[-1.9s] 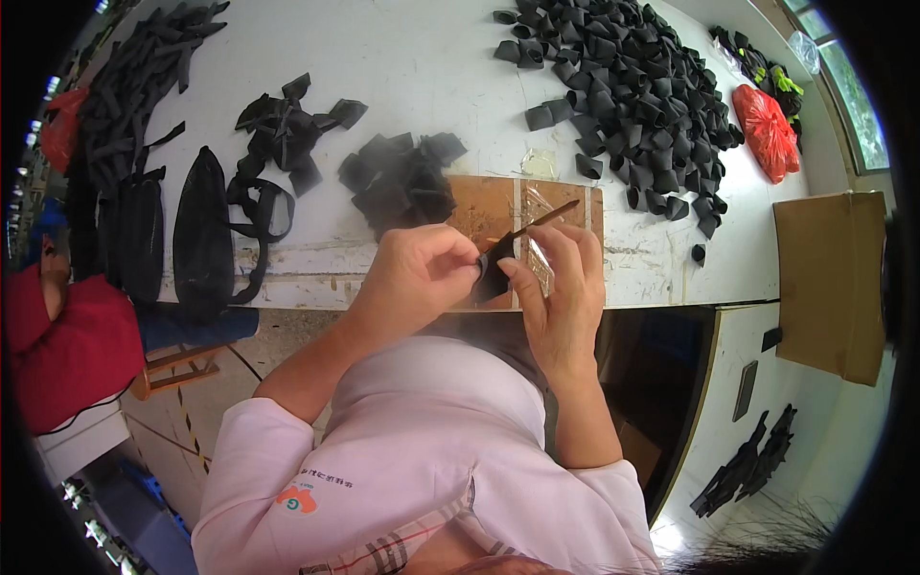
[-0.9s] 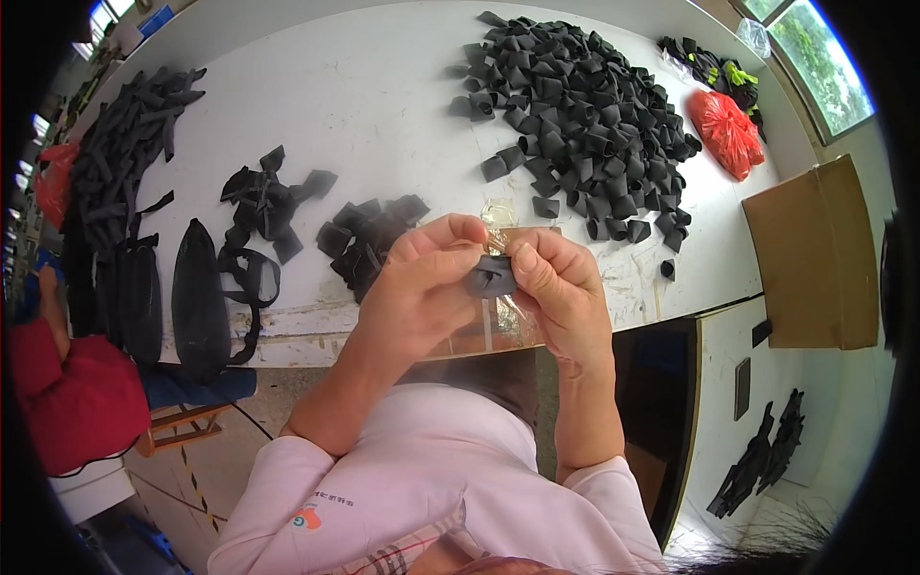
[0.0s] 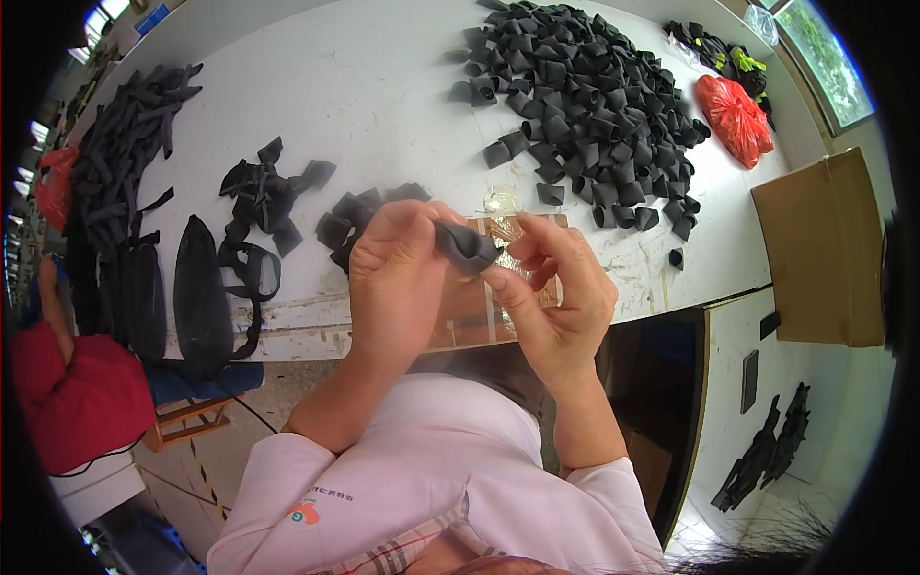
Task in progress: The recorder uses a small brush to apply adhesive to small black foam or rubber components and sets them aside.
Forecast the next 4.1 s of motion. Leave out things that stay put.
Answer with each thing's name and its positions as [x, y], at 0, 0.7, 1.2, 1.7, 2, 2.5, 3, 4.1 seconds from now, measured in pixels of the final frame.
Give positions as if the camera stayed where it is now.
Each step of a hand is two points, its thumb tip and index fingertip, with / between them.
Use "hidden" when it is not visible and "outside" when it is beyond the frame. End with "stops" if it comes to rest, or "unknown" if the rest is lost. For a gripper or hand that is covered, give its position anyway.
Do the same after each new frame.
small black fabric sleeve: [466, 247] [475, 259] [639, 157] hidden hidden hidden hidden hidden
small black fabric sleeve: hidden hidden hidden hidden [420, 259] [454, 287] [470, 302] [472, 250]
left hand: [420, 218]/[440, 217] [438, 247]/[446, 246] [374, 207]/[368, 198] [346, 214]/[344, 206] [397, 271]/[394, 258] [443, 296]/[441, 293] [456, 295]/[460, 280] [432, 236]/[443, 237]
right hand: [494, 267]/[518, 231] [492, 269]/[497, 254] [617, 191]/[600, 181] [415, 299]/[427, 285] [427, 290]/[439, 283] [456, 303]/[462, 288] [494, 294]/[497, 303] [496, 269]/[509, 262]

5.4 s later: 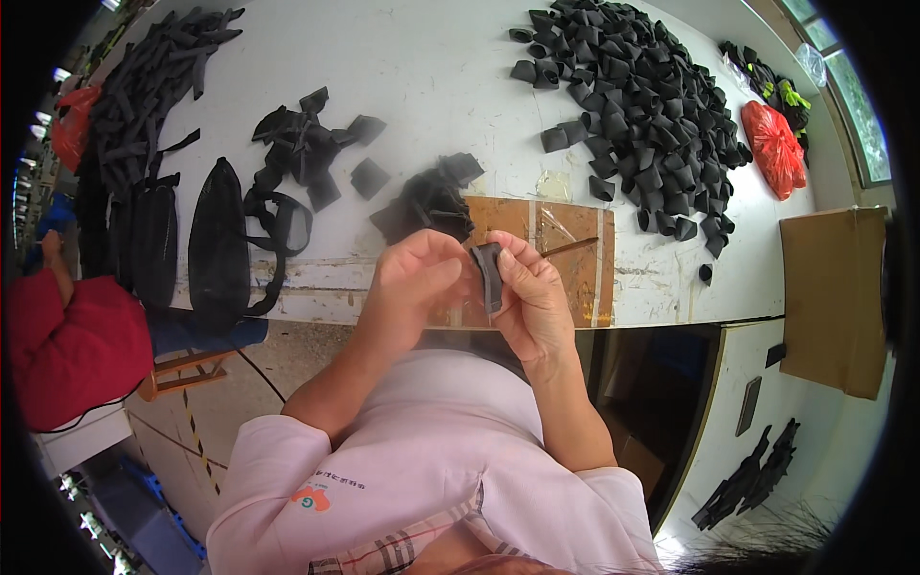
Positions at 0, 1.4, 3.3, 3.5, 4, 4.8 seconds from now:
small black fabric sleeve: [487, 276] [536, 292] [537, 244] [546, 246] [579, 267] [587, 272]
left hand: [454, 262]/[458, 253] [505, 274]/[518, 253] [524, 245]/[520, 239] [531, 248]/[527, 243] [549, 301]/[546, 264] [468, 258]/[466, 256]
right hand: [506, 253]/[495, 237] [559, 287]/[550, 295] [566, 270]/[568, 240] [565, 249]/[569, 239] [594, 283]/[566, 297] [623, 265]/[630, 260]

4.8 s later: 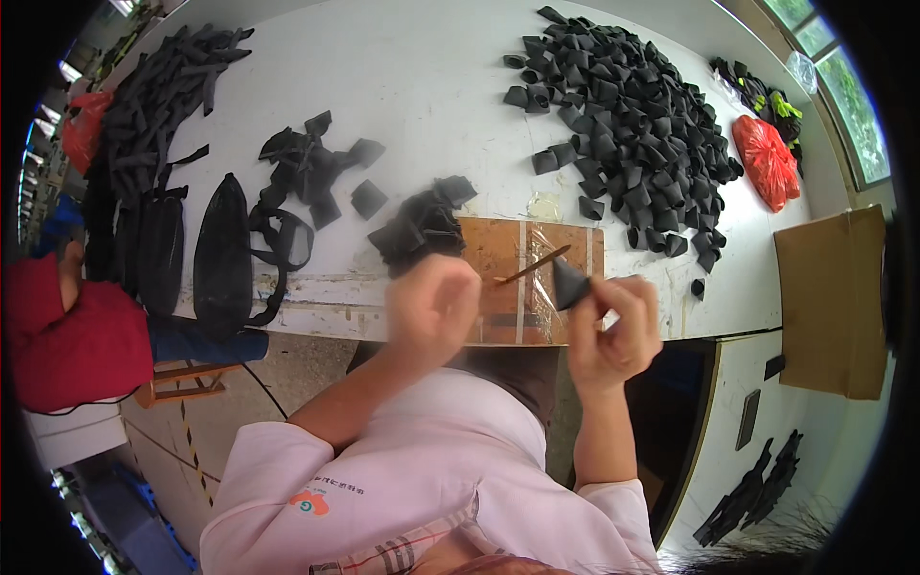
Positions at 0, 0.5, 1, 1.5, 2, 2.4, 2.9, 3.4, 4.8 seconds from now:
small black fabric sleeve: [368, 198] [365, 196] [448, 320] [467, 329] [479, 280] [511, 308] [553, 288] [546, 256] [547, 240]
left hand: [458, 273]/[455, 270] [359, 198]/[354, 199] [417, 273]/[449, 280] [459, 313]/[460, 312] [474, 291]/[475, 289] [497, 297]/[501, 287] [527, 282]/[534, 271] [499, 240]/[507, 235] [499, 220]/[508, 224]
right hand: [605, 276]/[610, 270] [494, 306]/[496, 303] [488, 307]/[481, 314] [489, 313]/[493, 311] [496, 305]/[500, 297] [547, 303]/[538, 313] [583, 261]/[570, 291] [566, 234]/[549, 260] [529, 280]/[566, 243]

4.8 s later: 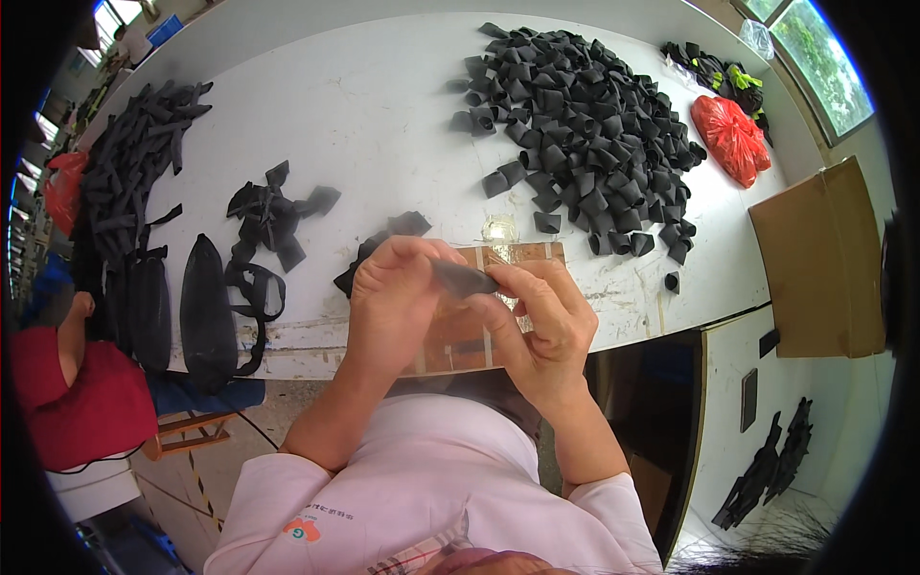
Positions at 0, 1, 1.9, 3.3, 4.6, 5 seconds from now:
small black fabric sleeve: [463, 277] [482, 288] [602, 108] hidden hidden hidden
small black fabric sleeve: hidden hidden hidden [414, 296] [446, 326] [472, 312]
left hand: [424, 262]/[435, 263] [451, 282]/[448, 287] [400, 220]/[394, 213] [395, 297]/[397, 294] [429, 333]/[436, 306] [442, 310]/[450, 297]
right hand: [467, 312]/[496, 272] [485, 297]/[485, 282] [613, 168]/[593, 178] [428, 287]/[425, 294] [461, 319]/[462, 317] [497, 291]/[490, 317]

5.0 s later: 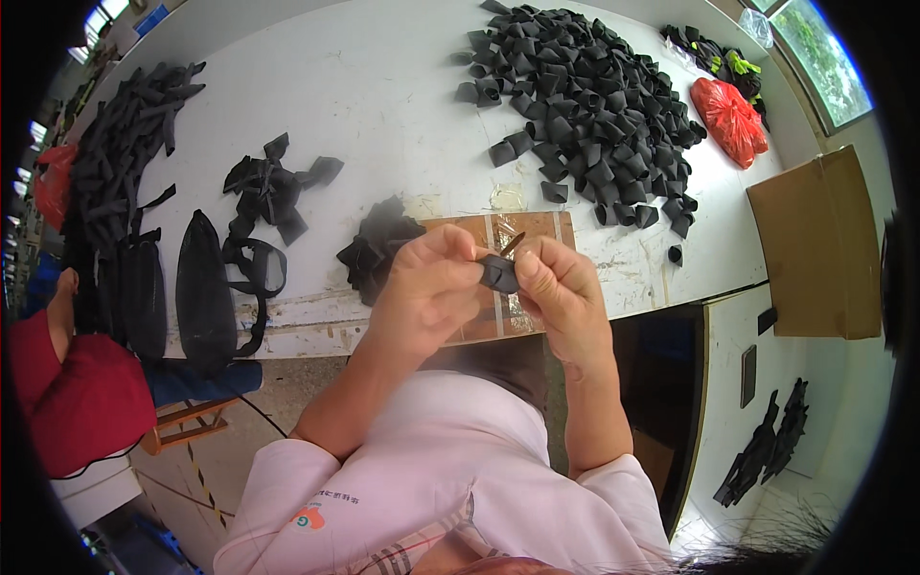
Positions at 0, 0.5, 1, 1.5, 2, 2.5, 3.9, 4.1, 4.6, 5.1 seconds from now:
small black fabric sleeve: [497, 273] [516, 250] [487, 241] [662, 113] hidden hidden hidden hidden hidden hidden
small black fabric sleeve: hidden hidden hidden hidden hidden hidden [424, 247] [437, 249] [461, 299] [464, 298]
left hand: [466, 272]/[474, 258] [515, 245]/[515, 215] [447, 229]/[459, 223] [413, 197]/[409, 189] [389, 232]/[384, 215] [388, 267]/[388, 254] [417, 267]/[415, 266] [443, 246]/[433, 239] [444, 298]/[450, 290] [457, 302]/[456, 300]
right hand: [525, 250]/[514, 278] [531, 226]/[526, 228] [508, 253]/[520, 237] [627, 168]/[603, 168] [447, 308]/[451, 309] [439, 308]/[443, 312] [468, 304]/[473, 307] [467, 310]/[472, 313] [470, 287]/[459, 300] [467, 300]/[469, 296]

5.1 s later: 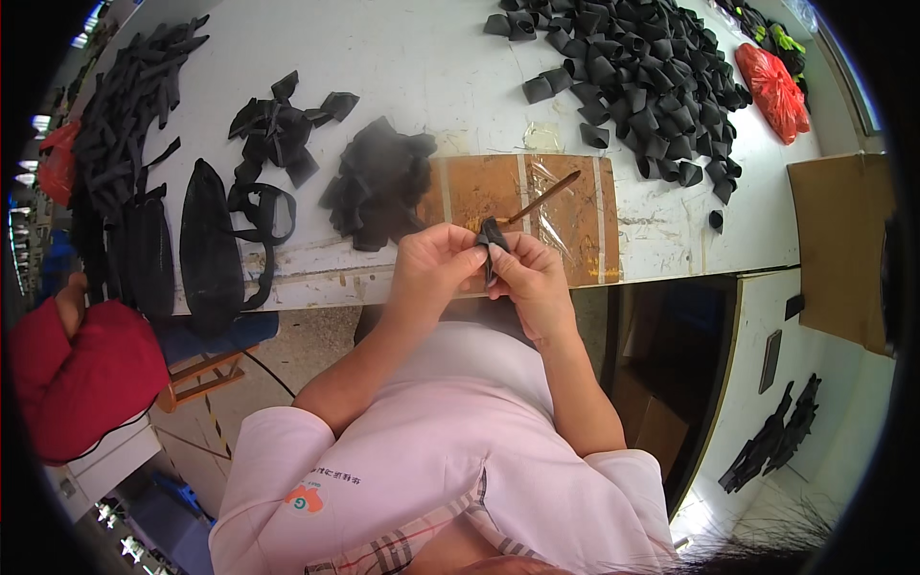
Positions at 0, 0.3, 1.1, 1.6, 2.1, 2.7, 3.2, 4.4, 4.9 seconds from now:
small black fabric sleeve: [490, 246] [495, 236] [538, 186] [539, 186] [519, 184] hidden hidden hidden hidden
small black fabric sleeve: hidden hidden hidden hidden hidden hidden [397, 198] [488, 246] [492, 243]
left hand: [482, 249]/[481, 248] [485, 249]/[485, 250] [510, 178]/[526, 159] [526, 178]/[530, 158] [469, 190]/[474, 182] [422, 228]/[413, 227] [413, 230]/[410, 229] [482, 256]/[482, 252] [495, 260]/[479, 264]
right hand: [494, 248]/[495, 243] [495, 256]/[503, 240] [567, 158]/[555, 188] [544, 207]/[564, 174] [552, 204]/[558, 194] [473, 252]/[474, 262] [469, 238]/[463, 255] [498, 240]/[500, 227] [499, 261]/[508, 249]

